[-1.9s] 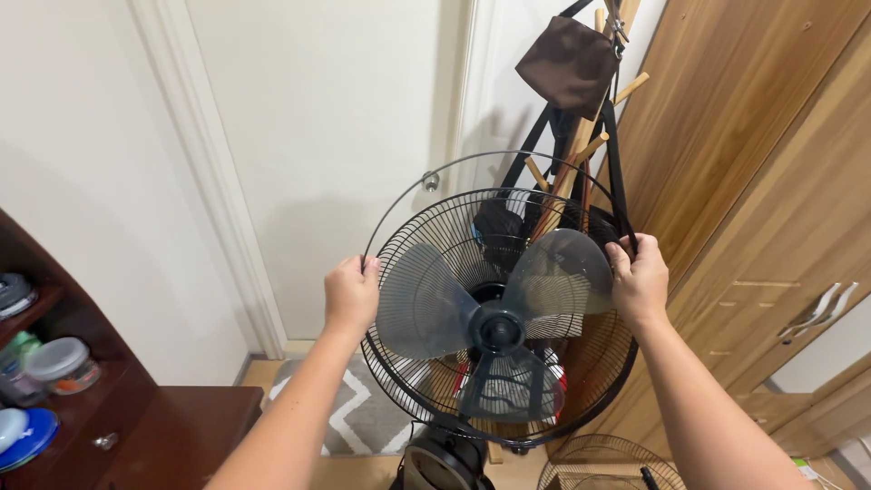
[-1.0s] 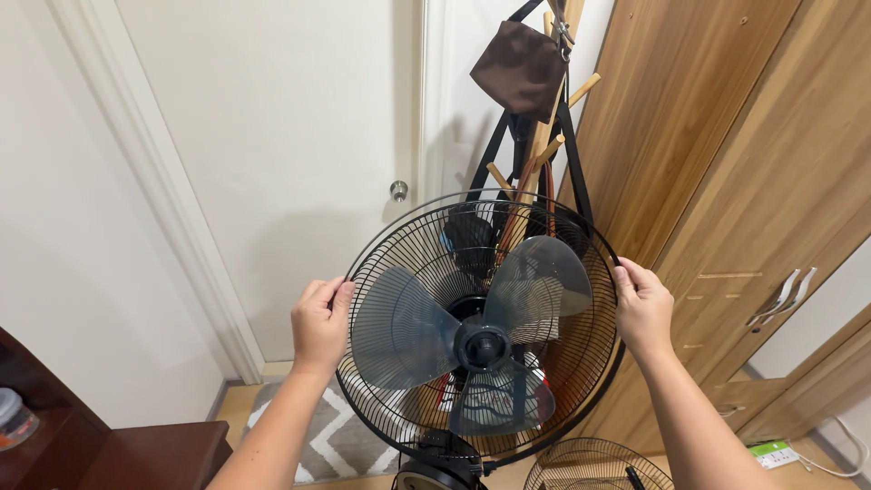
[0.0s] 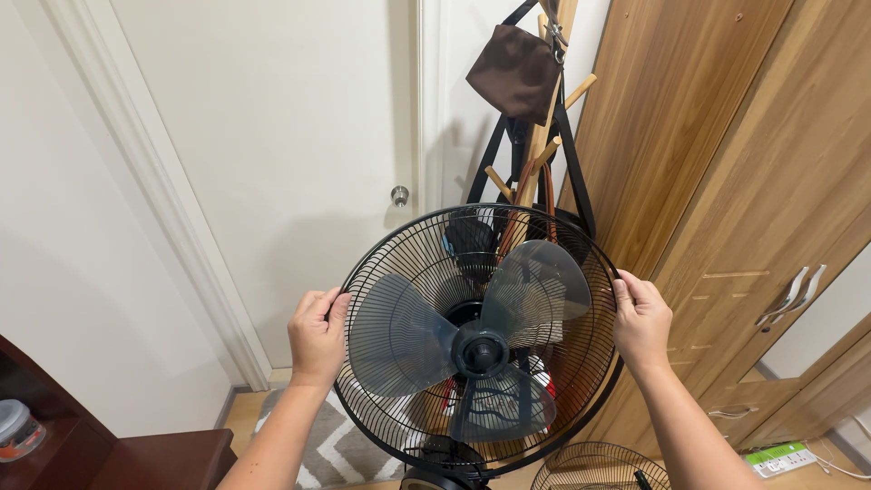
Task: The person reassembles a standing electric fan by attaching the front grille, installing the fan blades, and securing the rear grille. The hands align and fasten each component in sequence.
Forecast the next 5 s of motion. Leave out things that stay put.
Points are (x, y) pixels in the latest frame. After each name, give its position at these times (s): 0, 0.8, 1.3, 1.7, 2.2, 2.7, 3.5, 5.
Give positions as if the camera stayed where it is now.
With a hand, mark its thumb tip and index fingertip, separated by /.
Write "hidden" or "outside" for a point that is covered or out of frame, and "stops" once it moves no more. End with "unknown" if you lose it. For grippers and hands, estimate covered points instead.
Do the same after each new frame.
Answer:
black fan grille rim ring: (479, 340) (476, 342) (474, 336) (480, 317) (479, 309) (469, 304) (466, 312) (475, 348)
left hand: (348, 295)/(344, 289) (347, 296)/(343, 293) (343, 311)/(337, 299) (344, 352)/(335, 365) (351, 392)/(348, 399) (363, 401)/(364, 413) (343, 384)/(339, 393) (346, 288)/(345, 278)
right hand: (618, 281)/(617, 272) (611, 283)/(613, 274) (610, 300)/(609, 294) (612, 317)/(609, 313) (585, 361)/(591, 376) (559, 393)/(552, 404) (606, 325)/(596, 327) (576, 244)/(576, 234)

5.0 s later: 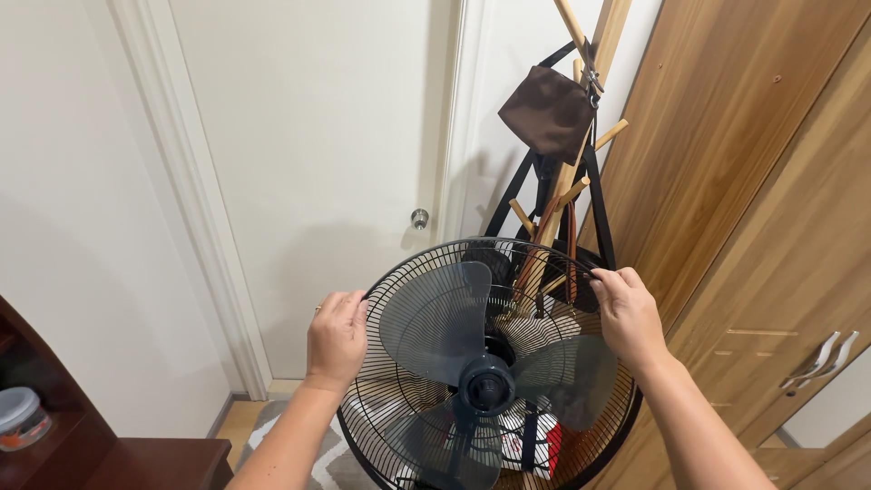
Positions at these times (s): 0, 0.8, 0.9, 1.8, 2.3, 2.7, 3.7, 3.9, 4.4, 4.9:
black fan grille rim ring: (487, 376) (487, 378) (488, 378) (492, 358) (490, 355) (491, 336) (480, 330) (468, 336) (481, 325) (468, 340)
left hand: (365, 303)/(365, 293) (368, 303)/(366, 296) (368, 304)/(366, 295) (349, 344)/(339, 348) (345, 353)/(335, 355) (349, 382)/(340, 391) (357, 423)/(350, 429) (359, 427)/(352, 429) stops
right hand: (594, 281)/(595, 271) (594, 283)/(593, 278) (594, 286)/(592, 278) (610, 301)/(619, 304) (616, 381)/(623, 391) (610, 388)/(616, 402) (580, 415)/(587, 420) (552, 429)/(554, 420) (599, 380)/(600, 388) (619, 338)/(620, 340)

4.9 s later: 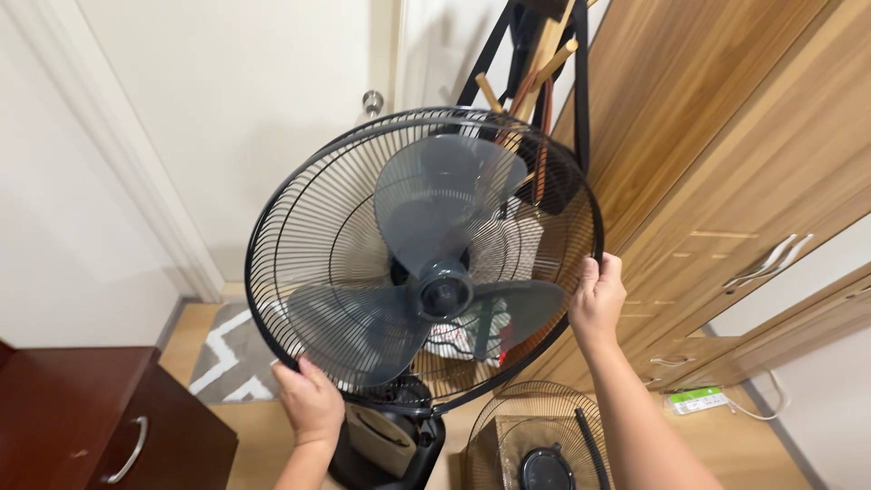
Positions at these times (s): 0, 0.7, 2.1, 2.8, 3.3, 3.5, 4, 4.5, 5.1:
black fan grille rim ring: (425, 261) (429, 275) (446, 290) (441, 297) (452, 284) (455, 283) (443, 277) stops
left hand: (307, 358)/(292, 358) (311, 366)/(299, 369) (316, 201)/(324, 178) (315, 206)/(314, 197) (315, 181)/(308, 185) (320, 182)/(307, 192) (315, 187)/(296, 191) stops
right hand: (590, 258)/(590, 260) (591, 186)/(569, 190) (609, 193)/(597, 178) (583, 203)/(574, 190) (577, 201)/(580, 183) (581, 192)/(585, 176) (597, 236)/(607, 229) (589, 301)/(595, 314) (587, 305)/(583, 308)

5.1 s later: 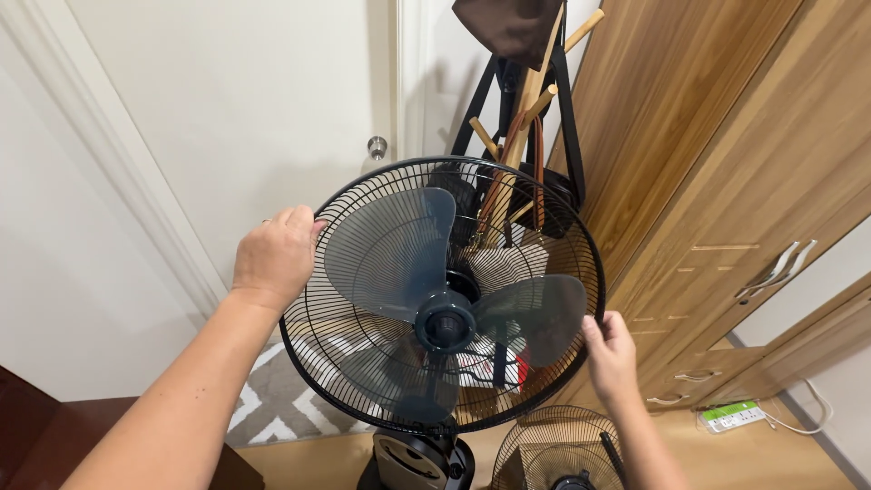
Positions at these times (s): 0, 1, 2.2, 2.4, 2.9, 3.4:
black fan grille rim ring: (442, 295) (447, 302) (446, 311) (446, 313) (444, 320) (438, 319)
right hand: (587, 319)/(584, 322) (600, 303)/(603, 310) (577, 199)/(554, 198) (576, 204)/(543, 229) (579, 233)/(580, 221) (580, 226)/(575, 236)

